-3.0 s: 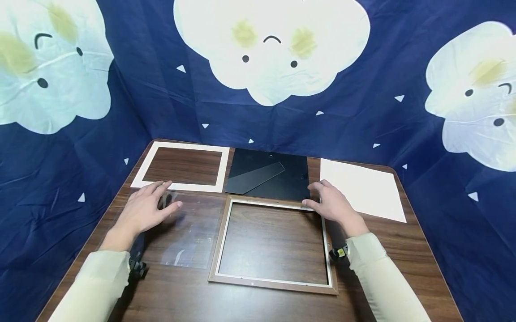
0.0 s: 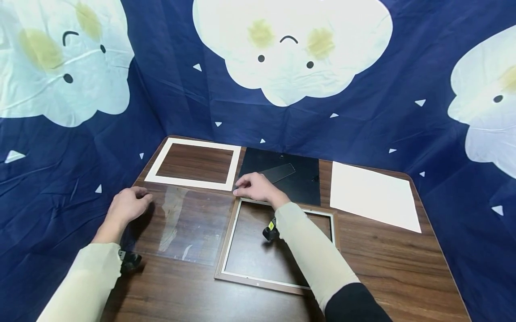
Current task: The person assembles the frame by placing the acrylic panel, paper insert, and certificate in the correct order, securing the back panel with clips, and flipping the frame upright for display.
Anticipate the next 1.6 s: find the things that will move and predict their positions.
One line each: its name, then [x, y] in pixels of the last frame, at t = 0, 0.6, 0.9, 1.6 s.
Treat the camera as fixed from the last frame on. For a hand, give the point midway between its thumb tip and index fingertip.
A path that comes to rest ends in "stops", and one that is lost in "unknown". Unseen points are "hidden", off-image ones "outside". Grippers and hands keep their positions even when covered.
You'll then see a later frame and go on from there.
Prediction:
left hand: [138, 193] [130, 198] [125, 206] [125, 211]
right hand: [228, 190] [219, 193] [216, 194] [213, 195]

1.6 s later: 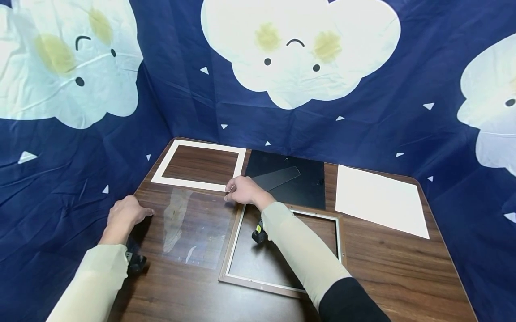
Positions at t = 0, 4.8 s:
left hand: [131, 211] [118, 217]

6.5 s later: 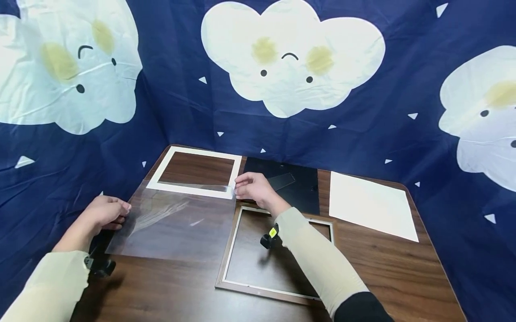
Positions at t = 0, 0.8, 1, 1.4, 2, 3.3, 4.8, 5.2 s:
clear acrylic panel: [177, 220] [196, 221] [202, 221] [216, 221] [231, 222] [257, 222] [280, 235] [283, 248]
left hand: [119, 213] [140, 216] [146, 215] [159, 217] [174, 219] [201, 209] [224, 216] [229, 222]
right hand: [227, 188] [243, 183] [249, 184] [261, 188] [275, 189] [300, 203] [325, 221] [329, 231]

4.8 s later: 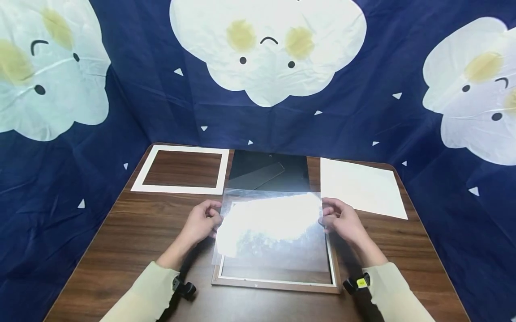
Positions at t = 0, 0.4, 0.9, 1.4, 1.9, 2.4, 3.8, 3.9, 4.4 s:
clear acrylic panel: [272, 227] [276, 240] [277, 241] stops
left hand: [213, 213] [218, 219] [220, 223] [223, 225] [222, 224] [223, 222] [272, 194] [276, 193] [295, 188]
right hand: [316, 210] [320, 219] [320, 224] [321, 224] [320, 224] [318, 227] [348, 208] [351, 206] [364, 200]

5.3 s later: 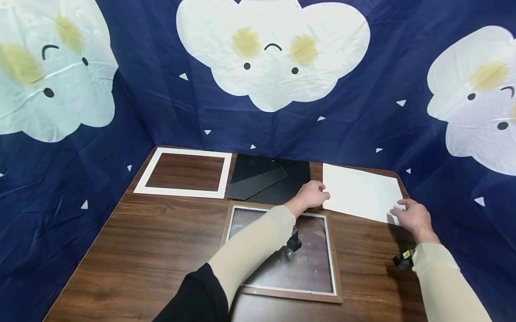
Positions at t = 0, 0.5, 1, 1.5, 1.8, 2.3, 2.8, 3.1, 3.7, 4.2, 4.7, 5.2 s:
left hand: [320, 191] [323, 195] [323, 199] [325, 195] [323, 192] [321, 190] [322, 189] [322, 189] [314, 190] [293, 182] [285, 181] [269, 176]
right hand: [392, 207] [398, 210] [395, 215] [396, 215] [398, 212] [401, 215] [404, 217] [403, 217] [395, 210] [370, 197] [344, 185] [320, 176]

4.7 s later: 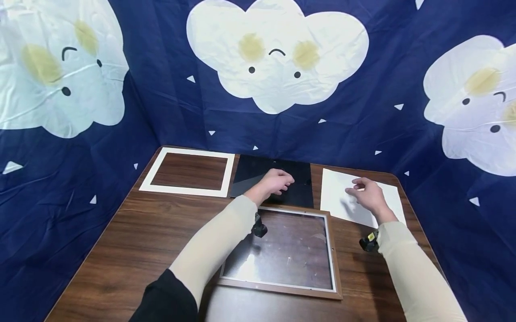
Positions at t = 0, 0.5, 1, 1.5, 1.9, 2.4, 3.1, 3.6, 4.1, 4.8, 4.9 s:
left hand: [287, 181] [271, 175] [248, 172] [229, 169] [213, 167] [195, 163] [161, 163] [149, 170] [143, 172] stops
right hand: [344, 186] [320, 176] [299, 173] [274, 172] [251, 173] [233, 174] [221, 179] [219, 178] stops

